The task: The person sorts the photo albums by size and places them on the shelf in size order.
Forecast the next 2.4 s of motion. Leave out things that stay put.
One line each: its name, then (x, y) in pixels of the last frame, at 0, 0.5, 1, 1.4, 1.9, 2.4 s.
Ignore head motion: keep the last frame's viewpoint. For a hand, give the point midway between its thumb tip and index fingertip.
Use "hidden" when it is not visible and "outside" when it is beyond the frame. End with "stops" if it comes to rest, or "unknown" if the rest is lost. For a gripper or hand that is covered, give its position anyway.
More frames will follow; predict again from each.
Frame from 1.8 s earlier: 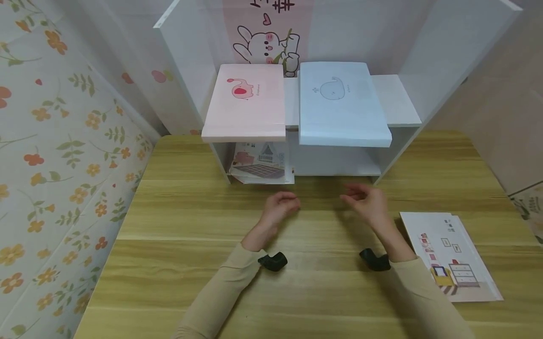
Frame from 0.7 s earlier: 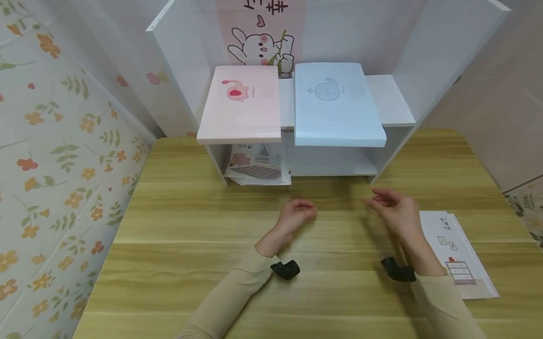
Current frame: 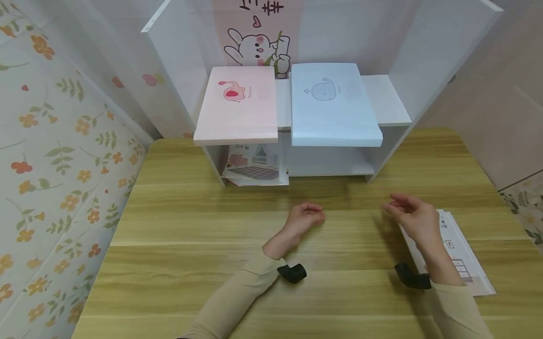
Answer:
left hand: (327, 214) (338, 218) (346, 222) (359, 228) (379, 240) (396, 256)
right hand: (393, 200) (408, 207) (422, 211) (436, 219) (461, 235) (470, 242)

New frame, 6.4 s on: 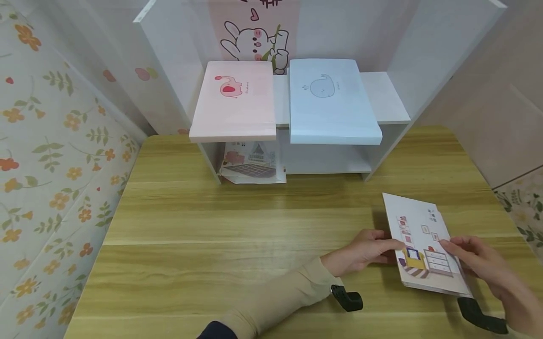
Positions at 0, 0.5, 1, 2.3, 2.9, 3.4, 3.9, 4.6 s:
white illustrated photo album: (423, 244) (412, 237) (392, 228) (354, 212) (343, 201) (339, 190) (335, 182) (332, 174)
left hand: (407, 247) (393, 239) (372, 228) (334, 214) (322, 205) (319, 195) (316, 188) (313, 180)

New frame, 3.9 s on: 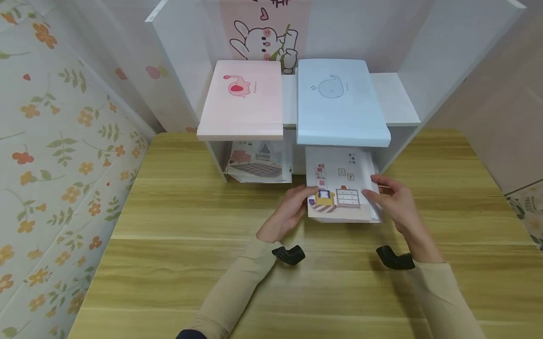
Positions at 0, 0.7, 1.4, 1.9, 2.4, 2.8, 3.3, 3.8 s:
white illustrated photo album: (342, 184) (338, 175) (336, 171) (335, 170) (335, 170) (335, 169) (336, 168) (335, 159)
left hand: (322, 188) (319, 181) (317, 179) (320, 185) (322, 189) (320, 190) (321, 189) (320, 183)
right hand: (373, 185) (368, 177) (365, 174) (364, 174) (364, 176) (362, 181) (362, 189) (361, 184)

